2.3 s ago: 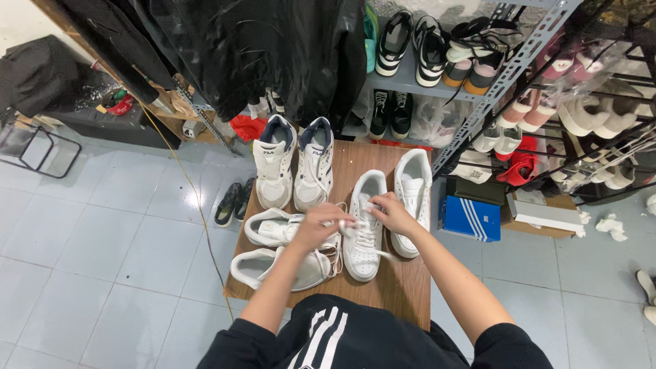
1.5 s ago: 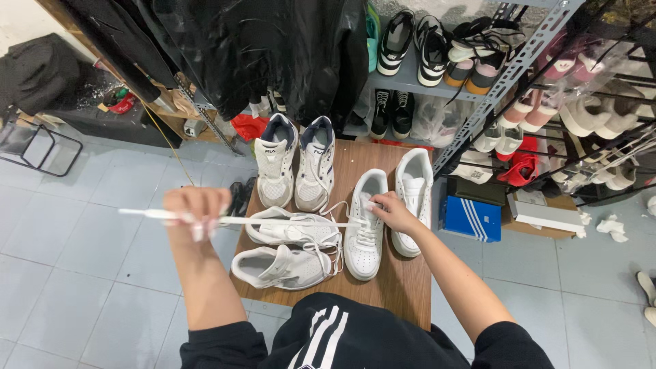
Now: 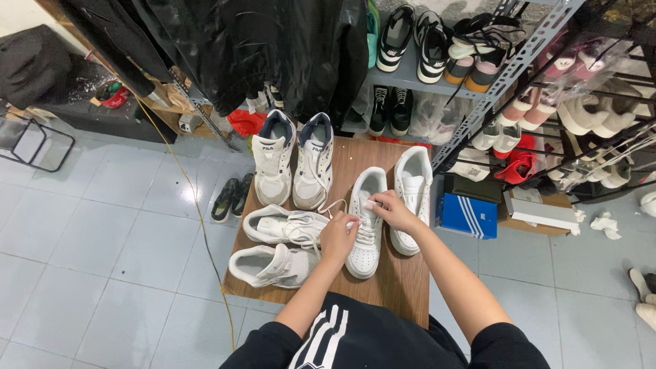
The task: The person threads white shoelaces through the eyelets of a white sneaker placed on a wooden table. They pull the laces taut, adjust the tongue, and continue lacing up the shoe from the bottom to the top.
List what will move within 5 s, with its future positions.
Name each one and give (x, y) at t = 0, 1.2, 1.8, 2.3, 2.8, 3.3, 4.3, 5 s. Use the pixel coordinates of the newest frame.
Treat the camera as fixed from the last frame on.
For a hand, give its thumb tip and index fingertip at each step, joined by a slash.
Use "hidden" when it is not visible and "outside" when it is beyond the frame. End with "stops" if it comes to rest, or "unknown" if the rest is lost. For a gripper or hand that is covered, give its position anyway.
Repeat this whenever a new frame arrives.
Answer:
white shoelace: (359, 228) (363, 228) (367, 229) (366, 229) (382, 225) (380, 225) (371, 224) (372, 225)
left hand: (359, 223)/(356, 223) (367, 222)/(366, 221) (366, 224)/(367, 223) (366, 225)/(368, 223) (362, 222)/(359, 218) (355, 211)/(351, 211) (357, 215)/(354, 214) (363, 213)/(356, 204)
right hand: (371, 208)/(368, 201) (369, 207)/(371, 201) (375, 231)/(380, 227) (375, 228)/(380, 227) (473, 231)/(465, 229) (531, 245)/(520, 241) (393, 228)/(396, 228) (390, 229)/(391, 230)

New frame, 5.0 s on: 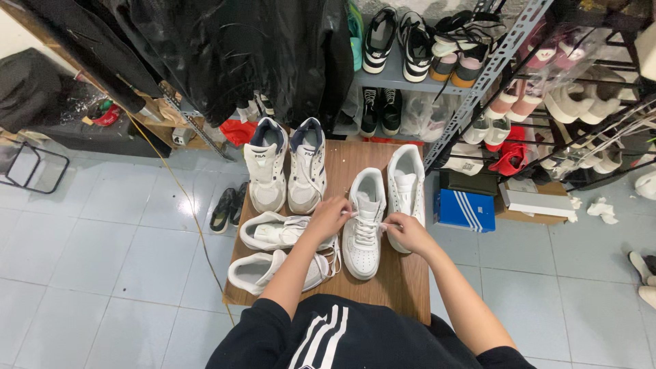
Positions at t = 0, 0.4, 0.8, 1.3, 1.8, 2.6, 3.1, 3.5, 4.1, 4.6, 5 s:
white shoelace: (365, 224) (367, 227) (367, 226) (389, 217) (363, 227) (363, 228) (376, 233) (375, 234) (372, 232) (361, 230) (338, 209)
left hand: (355, 213)/(348, 204) (373, 208)/(371, 203) (371, 204)/(367, 200) (386, 210)/(386, 216) (329, 220)/(337, 229) (330, 228)/(330, 225) (372, 223)/(374, 218) (373, 222)/(373, 218) (369, 221)/(368, 216) (356, 211)/(354, 208) (202, 164)/(198, 167)
right hand: (383, 227)/(385, 229) (378, 226)/(383, 225) (379, 224)/(384, 224) (436, 204)/(431, 216) (408, 224)/(401, 226) (382, 220)/(387, 225) (385, 218)/(393, 216) (382, 221)/(389, 216) (376, 218)/(386, 206) (378, 225)/(379, 212) (379, 225)/(378, 213)

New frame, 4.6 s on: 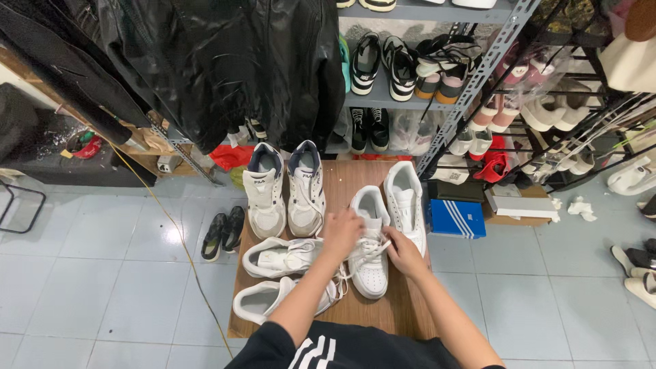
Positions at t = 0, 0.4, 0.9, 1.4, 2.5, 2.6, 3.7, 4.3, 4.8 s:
white shoelace: (370, 249) (348, 231) (345, 227) (375, 240) (346, 237) (345, 237) (371, 244) (372, 245) (368, 251)
left hand: (363, 231)/(361, 228) (213, 198)/(208, 202) (214, 207)/(206, 211) (353, 255)/(349, 239) (242, 204)/(240, 189) (229, 206)/(228, 192) (342, 241)/(343, 234) (357, 237)/(356, 235) (359, 239)/(359, 236)
right hand: (386, 243)/(385, 230) (387, 243)/(385, 231) (381, 233)/(383, 228) (450, 246)/(454, 234) (361, 244)/(360, 237) (362, 245)/(361, 238) (400, 250)/(392, 256) (379, 260)/(378, 257) (372, 241)/(369, 238)

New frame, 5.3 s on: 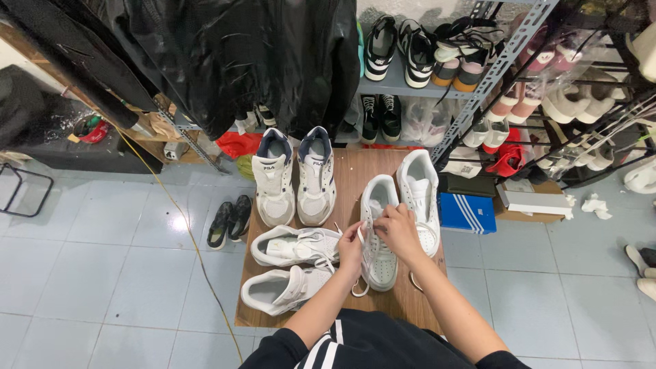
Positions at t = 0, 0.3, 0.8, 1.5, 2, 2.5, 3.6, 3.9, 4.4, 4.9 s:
white shoelace: (373, 240) (373, 242) (373, 241) (387, 225) (397, 226) (396, 227) (404, 227) (386, 230) stops
left hand: (366, 229)/(366, 226) (368, 228)/(367, 224) (370, 228)/(365, 217) (366, 224)/(371, 218) (359, 231)/(371, 218) (362, 242)/(363, 236) (390, 213)/(386, 211) stops
right hand: (377, 233)/(375, 227) (376, 232)/(376, 227) (377, 233)/(377, 229) (455, 213)/(452, 215) (556, 221)/(551, 219) (557, 221)/(549, 215) (522, 233)/(547, 231) (401, 233)/(401, 223) (398, 228)/(401, 223) (399, 236)/(402, 230)

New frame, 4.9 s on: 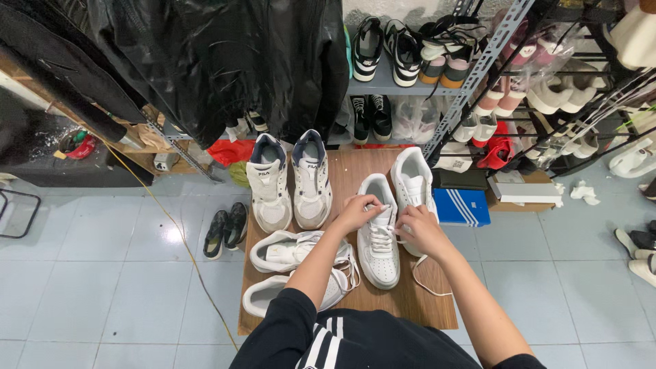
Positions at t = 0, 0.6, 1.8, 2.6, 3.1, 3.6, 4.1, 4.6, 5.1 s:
left hand: (384, 210)/(378, 209) (383, 209)/(379, 209) (361, 226)/(355, 225) (322, 202)/(320, 192) (234, 206)/(235, 210) (387, 224)/(392, 224) (356, 229)/(359, 241) (344, 255)/(347, 264) (346, 243)/(348, 236)
right hand: (396, 234)/(398, 228) (397, 222)/(392, 211) (422, 248)/(413, 241) (408, 204)/(410, 184) (400, 237)/(402, 235) (420, 229)/(428, 239) (430, 228)/(425, 225) (402, 228)/(402, 226) (399, 223)/(405, 223)

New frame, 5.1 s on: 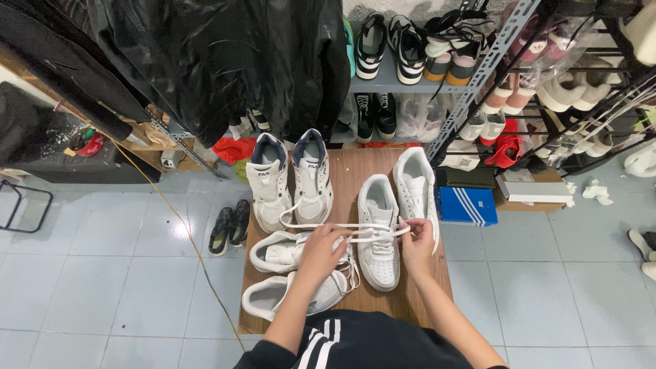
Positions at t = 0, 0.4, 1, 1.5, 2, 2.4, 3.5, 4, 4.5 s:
white shoelace: (377, 234) (385, 237) (384, 239) (380, 225) (375, 222) (385, 225) (353, 226) (369, 239) (372, 236)
left hand: (348, 244)/(350, 236) (388, 227)/(389, 223) (387, 226)/(385, 220) (304, 173)/(299, 173) (287, 196)/(279, 196) (366, 240)/(356, 220) (268, 196)/(262, 183) (351, 224)/(353, 214) (362, 223)/(361, 220)
right hand: (402, 224)/(409, 224) (401, 222)/(408, 222) (400, 231)/(391, 214) (401, 229)/(396, 216) (391, 212)/(393, 211) (462, 230)/(460, 247) (372, 242)/(376, 233) (385, 283)/(390, 285) (381, 247)/(383, 241)

